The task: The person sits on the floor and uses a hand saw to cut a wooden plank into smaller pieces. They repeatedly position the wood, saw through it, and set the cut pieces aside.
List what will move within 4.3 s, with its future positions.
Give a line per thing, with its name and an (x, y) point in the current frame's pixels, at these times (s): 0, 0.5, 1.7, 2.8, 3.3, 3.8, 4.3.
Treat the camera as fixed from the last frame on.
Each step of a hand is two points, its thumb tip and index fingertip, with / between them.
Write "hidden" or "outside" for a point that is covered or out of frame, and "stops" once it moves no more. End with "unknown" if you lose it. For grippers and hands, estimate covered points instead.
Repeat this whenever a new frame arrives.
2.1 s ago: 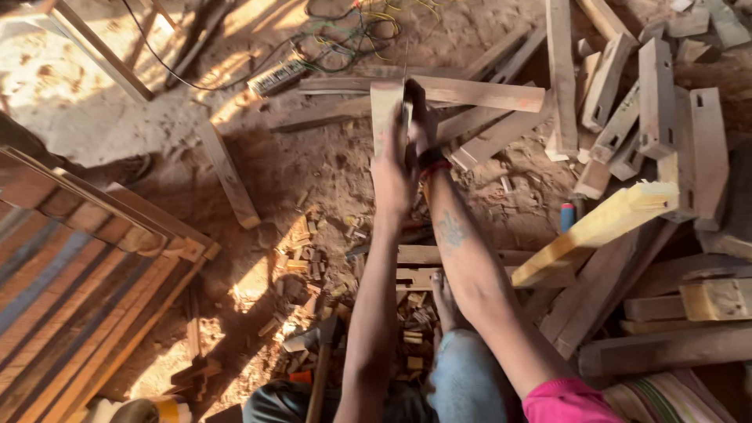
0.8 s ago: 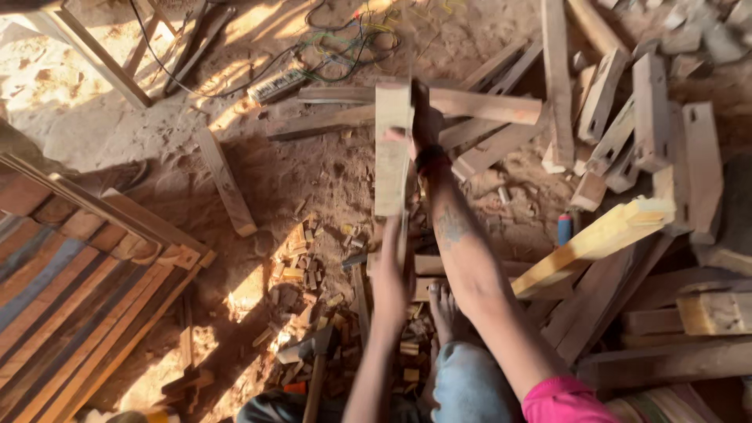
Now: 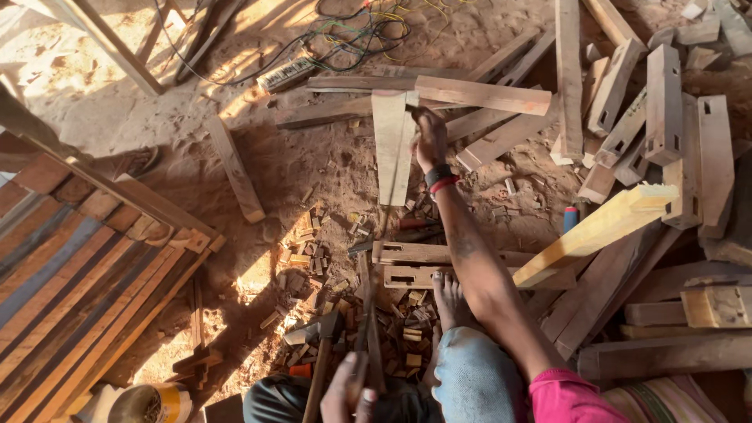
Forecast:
hand saw: (369, 300) (409, 268) (409, 98) (414, 94) (372, 299) (305, 292) (325, 307)
wide tapered wooden plank: (394, 146) (397, 146) (392, 131) (394, 131) (401, 135) (383, 148) (469, 236)
left hand: (368, 381)/(351, 354) (404, 389)/(390, 357) (413, 169)/(398, 119) (415, 178)/(403, 134) (372, 376)/(352, 343) (340, 393)/(309, 373) (356, 392)/(330, 367)
right hand: (420, 115)/(413, 114) (431, 78)/(419, 85) (401, 94)/(410, 86) (430, 75)/(411, 83) (434, 76)/(413, 83) (380, 149)/(395, 130) (414, 227)/(395, 207)

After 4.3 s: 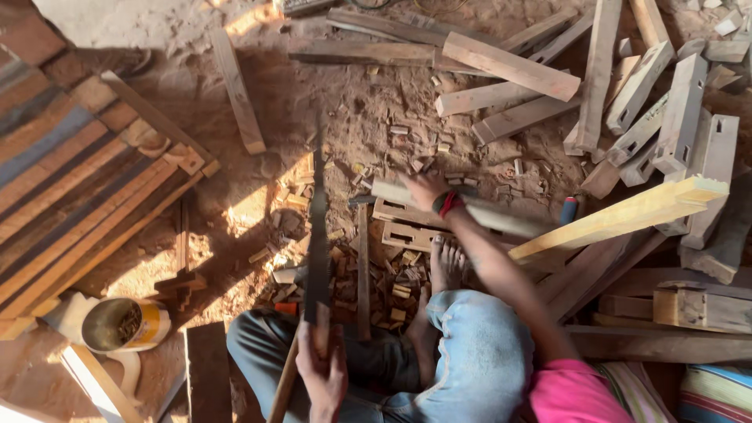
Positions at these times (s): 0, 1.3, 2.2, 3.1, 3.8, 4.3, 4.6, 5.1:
hand saw: (317, 253) (380, 250) (378, 257) (387, 203) (387, 192) (381, 213) (364, 302) (382, 223)
wide tapered wooden plank: (464, 209) (459, 223) stops
left hand: (336, 336)/(315, 310) (382, 292)/(371, 260) (381, 300)/(375, 267) (387, 245)/(378, 215) (391, 229)/(381, 203) (382, 258)/(376, 226) (364, 350)/(354, 315) (380, 266)/(372, 233)
right hand: (412, 191)/(397, 167) (404, 198)/(386, 186) (409, 205)/(389, 191) (401, 204)/(390, 190) (401, 202)/(388, 187) (398, 202)/(392, 191) stops

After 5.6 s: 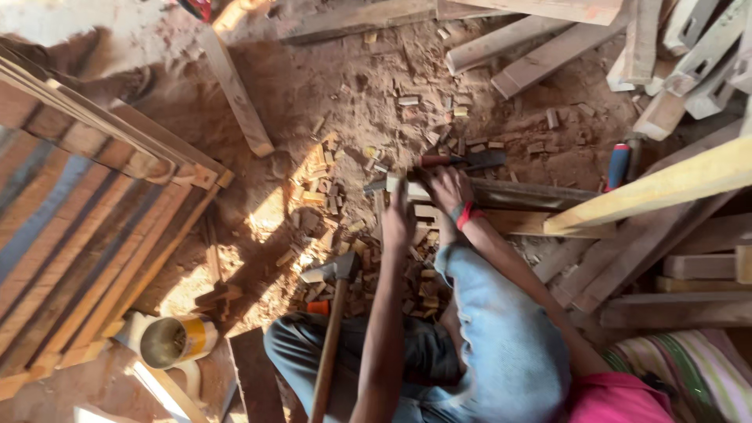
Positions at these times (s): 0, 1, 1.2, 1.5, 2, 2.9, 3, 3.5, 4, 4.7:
hand saw: (405, 170) (400, 234) (407, 192) (399, 239) (362, 222) (363, 223) (362, 222) (358, 209) (357, 218) (391, 206)
wide tapered wooden plank: (484, 195) (484, 192) (487, 189) (486, 192) (491, 191) (477, 82) (476, 85) (493, 35) (508, 59) (484, 72)
left hand: (410, 213)/(399, 187) (407, 275)/(395, 245) (411, 245)/(399, 215) (405, 281)/(390, 252) (386, 271)/(362, 250) (385, 270)/(362, 250) (386, 270)/(363, 250) (384, 274)/(362, 254) (380, 277)/(360, 258) (404, 273)/(384, 236)
right hand: (428, 178)/(413, 161) (431, 176)/(412, 157) (429, 171)/(414, 156) (429, 176)/(416, 159) (511, 169)/(527, 172) (505, 116)/(510, 75) (503, 117)/(510, 75) (487, 83)/(504, 43) (498, 83)/(522, 49) (546, 10)/(508, 10)

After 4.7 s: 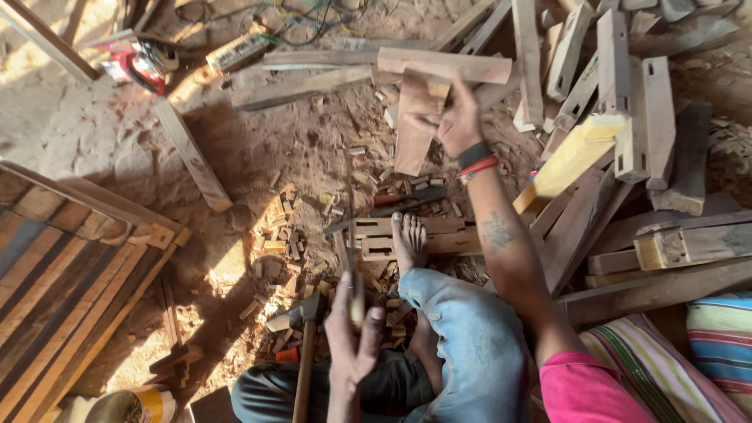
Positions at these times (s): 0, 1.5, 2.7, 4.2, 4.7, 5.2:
hand saw: (351, 241) (407, 159) (409, 184) (416, 86) (421, 105) (404, 139)
wide tapered wooden plank: (417, 121) (407, 115) (417, 111) (398, 111) (404, 108) (396, 117)
left hand: (371, 303)/(348, 271) (395, 257)/(378, 222) (395, 289)/(380, 258) (414, 175)/(394, 134) (426, 161)/(411, 112) (407, 199)/(390, 159)
right hand: (456, 72)/(429, 74) (438, 76)/(424, 77) (452, 68)/(435, 75) (428, 72)/(414, 76) (433, 61)/(422, 72) (415, 74)/(408, 76)

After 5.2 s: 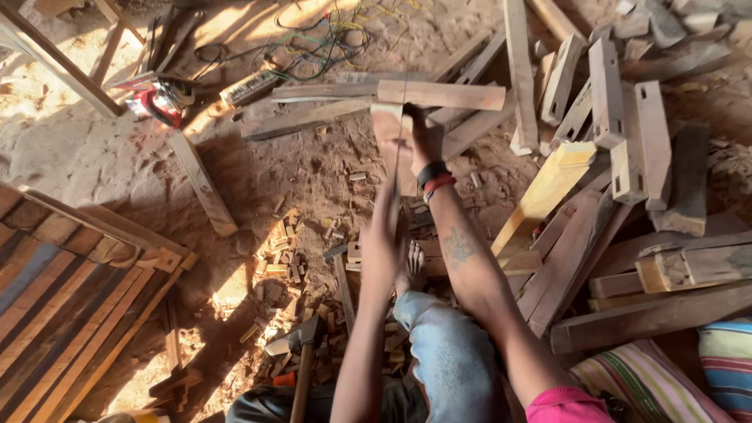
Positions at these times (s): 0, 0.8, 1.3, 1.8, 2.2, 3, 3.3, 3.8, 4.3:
hand saw: (397, 165) (398, 231) (338, 127) (397, 182) (391, 131) (408, 179) (401, 172) (400, 231) (393, 259)
wide tapered wooden plank: (394, 143) (403, 143) (359, 170) (400, 139) (388, 143) (405, 141) (398, 138) (409, 141) (405, 142)
left hand: (402, 221)/(385, 184) (403, 286)/(388, 248) (356, 215)/(332, 185) (402, 286)/(378, 246) (402, 207)/(379, 174) (413, 269)/(394, 225) (405, 249)/(386, 206) (398, 338)/(379, 301) (397, 337)/(377, 294)
right hand: (410, 104)/(405, 105) (423, 101)/(411, 106) (359, 139)/(357, 135) (418, 95)/(409, 104) (408, 103)/(400, 109) (429, 98)/(419, 108) (419, 101)/(411, 110) (438, 93)/(428, 100) (428, 91)/(414, 104)

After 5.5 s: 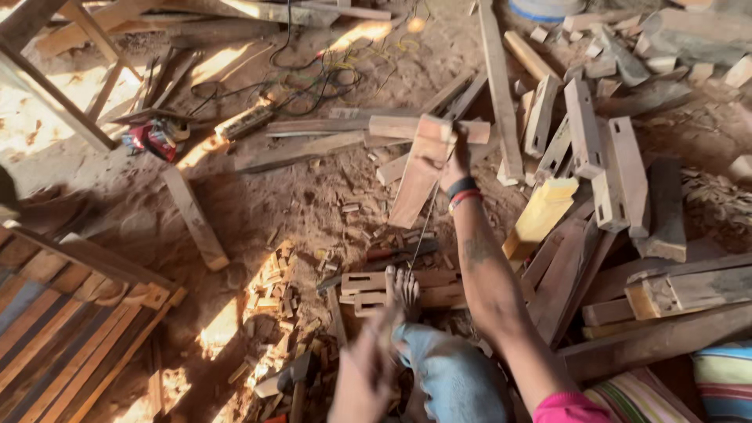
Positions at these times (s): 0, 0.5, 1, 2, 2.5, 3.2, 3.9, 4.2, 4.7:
hand saw: (421, 241) (420, 169) (416, 136) (406, 223) (411, 174) (402, 241) (336, 159) (389, 146) (400, 193)
wide tapered wooden plank: (421, 172) (404, 164) (397, 163) (402, 172) (396, 167) (403, 171) (348, 201) (378, 173) (396, 168)
left hand: (392, 334)/(383, 294) (421, 229)/(408, 192) (427, 215)/(409, 179) (407, 295)/(391, 254) (409, 243)/(393, 195) (402, 324)/(382, 279) (355, 235)/(327, 203) (393, 227)/(374, 188) (409, 246)/(389, 204)
right hand: (456, 126)/(439, 125) (435, 133)/(429, 132) (433, 132)/(425, 132) (427, 125)/(415, 137) (421, 131)/(410, 142) (430, 128)/(420, 131) (343, 191)/(347, 170) (403, 137)/(393, 143) (425, 133)/(415, 135)

